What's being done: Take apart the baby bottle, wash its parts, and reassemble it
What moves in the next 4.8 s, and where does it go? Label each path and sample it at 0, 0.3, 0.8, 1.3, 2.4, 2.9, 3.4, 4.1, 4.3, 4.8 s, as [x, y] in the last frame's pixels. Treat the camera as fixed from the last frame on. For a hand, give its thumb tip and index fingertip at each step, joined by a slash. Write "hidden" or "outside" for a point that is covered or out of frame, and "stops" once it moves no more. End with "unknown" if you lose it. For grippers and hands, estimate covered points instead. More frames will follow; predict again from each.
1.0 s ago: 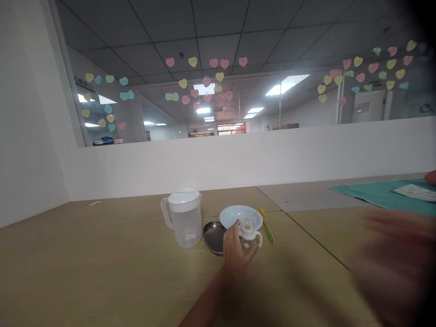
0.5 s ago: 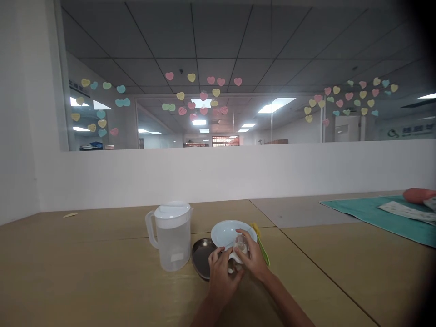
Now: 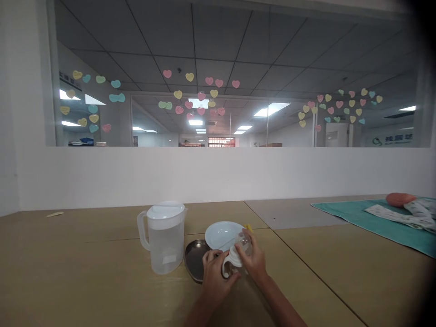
clear baby bottle with white handles: [231, 264] [235, 268] [237, 268] [236, 268] [238, 276] stops
clear dome bottle cap: [243, 241] [254, 239] [245, 239] [241, 240] hidden hidden hidden hidden hidden hidden
white screw collar ring: [237, 252] [237, 254] [237, 254] [236, 254] [238, 260] [238, 260] [240, 259] [239, 258] [239, 257] [239, 261]
silicone nipple with straw: [238, 246] [239, 246] [237, 245] [237, 245] [238, 252] [239, 252] [240, 250] [239, 250] [238, 250] [242, 257]
left hand: [237, 275]/[231, 253] [237, 275]/[232, 254] [236, 273]/[229, 250] [237, 274]/[232, 253] [241, 282]/[235, 259] [246, 280]/[235, 257] [246, 277]/[236, 258] [243, 276]/[232, 252] stops
right hand: [237, 244]/[242, 231] [250, 240]/[255, 229] [245, 245]/[239, 230] [243, 246]/[236, 233] [261, 253]/[257, 249] [253, 233]/[244, 246] [236, 273]/[232, 256] [246, 247]/[243, 227] [245, 258]/[235, 236] [245, 266]/[236, 248]

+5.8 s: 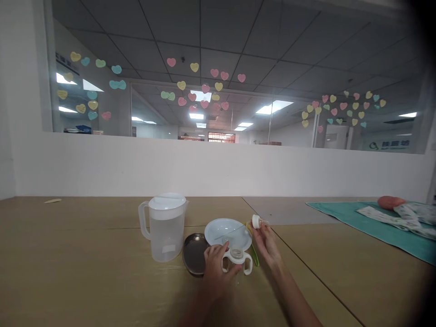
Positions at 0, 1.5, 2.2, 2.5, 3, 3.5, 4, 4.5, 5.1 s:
white screw collar ring: [256, 222] [241, 227] [228, 248] [229, 248] [233, 251] [216, 242] [217, 244] stops
silicone nipple with straw: [261, 223] [247, 227] [233, 246] [234, 246] [239, 241] [243, 235] [244, 238] [229, 240] [229, 240]
left hand: [240, 265]/[230, 243] [231, 258]/[225, 238] [229, 256]/[226, 240] [231, 255]/[227, 239] [234, 258]/[231, 242] [219, 243]/[214, 231] [218, 243]/[216, 239] [160, 238]/[157, 231] [177, 234]/[148, 232]
right hand: [261, 223]/[261, 220] [245, 228]/[243, 225] [232, 246]/[231, 249] [233, 242]/[235, 249] [240, 234]/[240, 243] [242, 234]/[243, 229] [244, 236]/[241, 237] [257, 231]/[253, 227] [249, 243]/[246, 250]

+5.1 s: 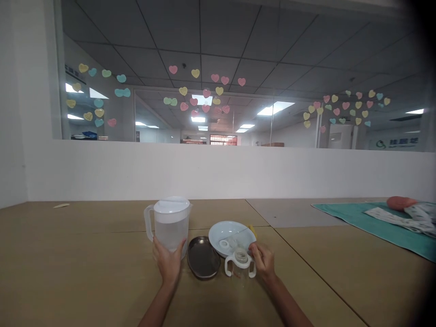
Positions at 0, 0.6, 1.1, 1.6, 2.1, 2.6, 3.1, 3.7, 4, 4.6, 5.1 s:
clear dome bottle cap: [243, 241] [243, 241] [243, 241] [243, 241] [243, 241] [243, 241] [243, 241] [243, 241] [243, 241] [233, 239] [225, 237]
clear pitcher with white lid: [172, 227] [189, 227] [191, 228] [206, 235] [182, 224] [174, 226] [172, 228] [172, 231] stops
yellow sponge brush with green handle: [253, 233] [253, 233] [253, 233] [253, 233] [253, 233] [253, 233] [253, 233] [253, 233] [258, 238] [263, 237] [263, 237]
left hand: [182, 237]/[153, 235] [190, 243]/[173, 228] [190, 245]/[178, 228] [196, 252]/[187, 233] [189, 243]/[161, 231] [183, 241]/[154, 236] [182, 241]/[154, 237] unknown
right hand: [254, 247]/[251, 254] [249, 248]/[253, 261] [247, 246]/[253, 260] [247, 245]/[252, 259] [247, 246]/[252, 259] [247, 246]/[253, 260] [249, 244]/[254, 257] [256, 249]/[258, 248] [259, 249]/[257, 247] [262, 244]/[260, 242] [262, 245]/[260, 243]

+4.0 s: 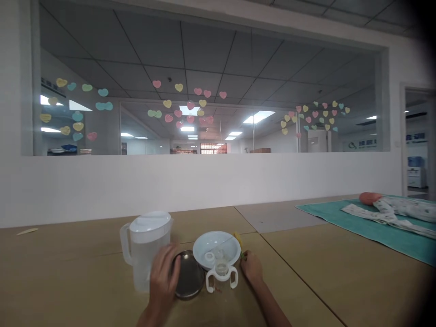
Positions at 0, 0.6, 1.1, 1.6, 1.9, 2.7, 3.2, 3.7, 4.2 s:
clear dome bottle cap: [228, 252] [218, 251] [210, 250] [200, 252] [201, 254] [201, 255] [202, 254] [195, 247] [190, 244]
yellow sponge brush with green handle: [240, 247] [245, 246] [245, 246] [247, 246] [247, 246] [227, 239] [223, 244] [221, 250] [227, 253]
left hand: [179, 258]/[178, 247] [224, 258]/[223, 262] [212, 258]/[211, 254] [207, 255]/[202, 251] [208, 257]/[204, 251] [202, 252]/[205, 250] [203, 251]/[206, 251] [200, 248]/[200, 245] [196, 245]/[195, 244]
right hand: [246, 258]/[243, 257] [248, 253]/[246, 251] [248, 255]/[246, 252] [250, 253]/[248, 251] [251, 252]/[249, 250] [238, 247]/[236, 247] [237, 249]/[236, 249] [236, 253]/[233, 253] [243, 253]/[242, 257]

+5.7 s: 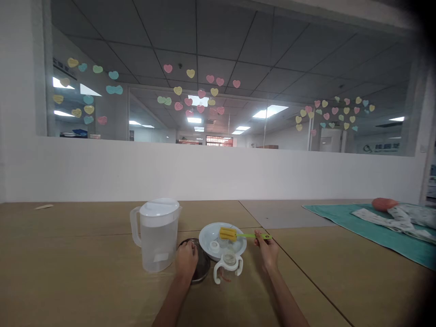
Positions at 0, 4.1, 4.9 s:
silicone nipple with straw: hidden [226, 240] [214, 237]
yellow sponge brush with green handle: [244, 236] [251, 228] [243, 236]
left hand: [193, 246]/[193, 249] [227, 240]/[231, 238] [214, 236]/[214, 231]
right hand: [255, 232]/[256, 234] [263, 235]/[264, 235] [256, 231]/[257, 234]

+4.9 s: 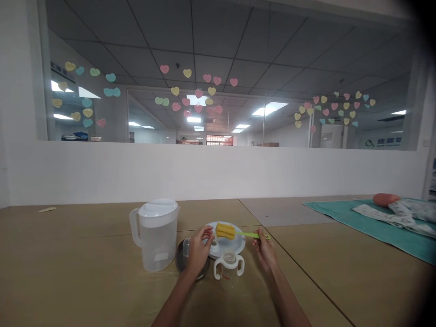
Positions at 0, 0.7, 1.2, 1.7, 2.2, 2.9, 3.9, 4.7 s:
white screw collar ring: [215, 246] [215, 246] [215, 246] [218, 244] [221, 241] [194, 240] hidden [185, 260]
silicone nipple with straw: [211, 235] [189, 241] [190, 247] [190, 255] stops
left hand: [213, 235]/[213, 230] [193, 242]/[195, 234] [195, 246]/[198, 243] [212, 246]/[212, 243] [220, 244]/[220, 243] [195, 244]/[195, 242] [188, 261]/[187, 247] [232, 268]/[229, 251]

